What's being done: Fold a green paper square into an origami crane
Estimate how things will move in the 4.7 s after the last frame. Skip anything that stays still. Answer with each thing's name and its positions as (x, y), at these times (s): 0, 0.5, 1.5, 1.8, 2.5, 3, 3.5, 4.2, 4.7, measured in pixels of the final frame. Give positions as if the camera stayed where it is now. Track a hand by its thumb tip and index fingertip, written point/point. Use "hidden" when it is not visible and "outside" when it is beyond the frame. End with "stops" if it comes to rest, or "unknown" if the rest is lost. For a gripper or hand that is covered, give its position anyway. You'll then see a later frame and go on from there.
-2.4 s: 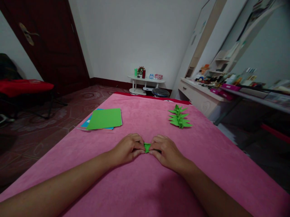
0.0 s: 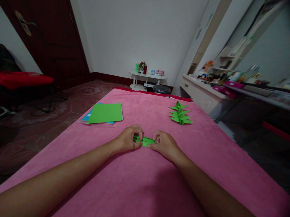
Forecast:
green folded origami paper: (146, 142) (147, 140) (154, 135) (153, 136) (151, 137) (151, 137) (152, 136) (152, 134) (153, 132)
left hand: (140, 143)/(142, 142) (141, 142)/(144, 129) (155, 132)/(153, 138) (155, 134)/(152, 140) (154, 135)/(150, 139) (154, 136)/(149, 139) (153, 133)/(150, 137) (148, 125)/(145, 130) (153, 129)/(149, 134)
right hand: (152, 146)/(154, 141) (152, 145)/(154, 143) (157, 131)/(159, 140) (155, 133)/(158, 141) (154, 134)/(155, 141) (154, 134)/(156, 141) (153, 133)/(154, 139) (149, 139)/(149, 135) (156, 131)/(155, 133)

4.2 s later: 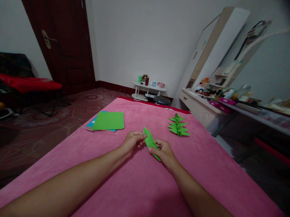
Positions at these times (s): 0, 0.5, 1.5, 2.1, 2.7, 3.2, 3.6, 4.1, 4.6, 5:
green folded origami paper: (151, 143) (152, 142) (152, 143) (151, 143) (151, 145) (152, 143) (151, 142) (155, 138) (160, 139) (153, 142)
left hand: (148, 135)/(144, 139) (152, 139)/(148, 143) (152, 142)/(151, 143) (152, 144)/(151, 141) (153, 144)/(151, 144) (153, 143)/(154, 142) (153, 144)/(151, 142) (154, 143)/(155, 141) (155, 142)/(156, 138) (152, 141)/(151, 138)
right hand: (148, 148)/(148, 145) (154, 141)/(154, 143) (153, 144)/(155, 144) (152, 143)/(155, 144) (152, 144)/(154, 146) (155, 143)/(155, 146) (154, 144)/(152, 147) (156, 142)/(155, 142) (157, 143)/(158, 139) (154, 144)/(154, 143)

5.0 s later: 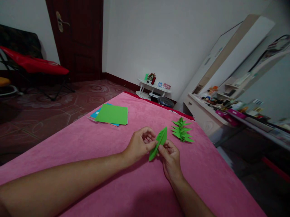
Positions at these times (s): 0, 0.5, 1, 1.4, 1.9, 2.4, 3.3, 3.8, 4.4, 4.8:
green folded origami paper: (159, 143) (159, 144) (158, 146) (156, 145) (157, 144) (158, 146) (155, 145) (157, 143) (156, 142) (156, 149)
left hand: (157, 142)/(156, 139) (161, 144)/(157, 143) (160, 145)/(158, 145) (157, 142)/(155, 134) (157, 141)/(157, 138) (160, 141)/(155, 147) (159, 143)/(158, 147) (156, 144)/(155, 144) (156, 137)/(156, 139) (158, 143)/(156, 147)
right hand: (159, 146)/(159, 145) (161, 143)/(161, 145) (160, 145)/(162, 149) (161, 143)/(162, 139) (163, 143)/(160, 139) (163, 141)/(164, 150) (160, 143)/(159, 150) (161, 142)/(162, 137) (162, 142)/(159, 148) (161, 144)/(159, 148)

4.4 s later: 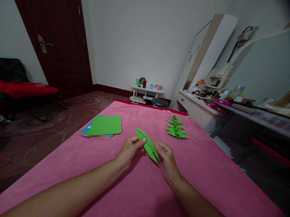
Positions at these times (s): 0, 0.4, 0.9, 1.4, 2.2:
green folded origami paper: (149, 145) (149, 153) (148, 156) (148, 156) (145, 151)
left hand: (147, 140)/(148, 143) (150, 146)/(150, 150) (151, 149)/(150, 154) (150, 149)/(150, 152) (147, 142)/(146, 146)

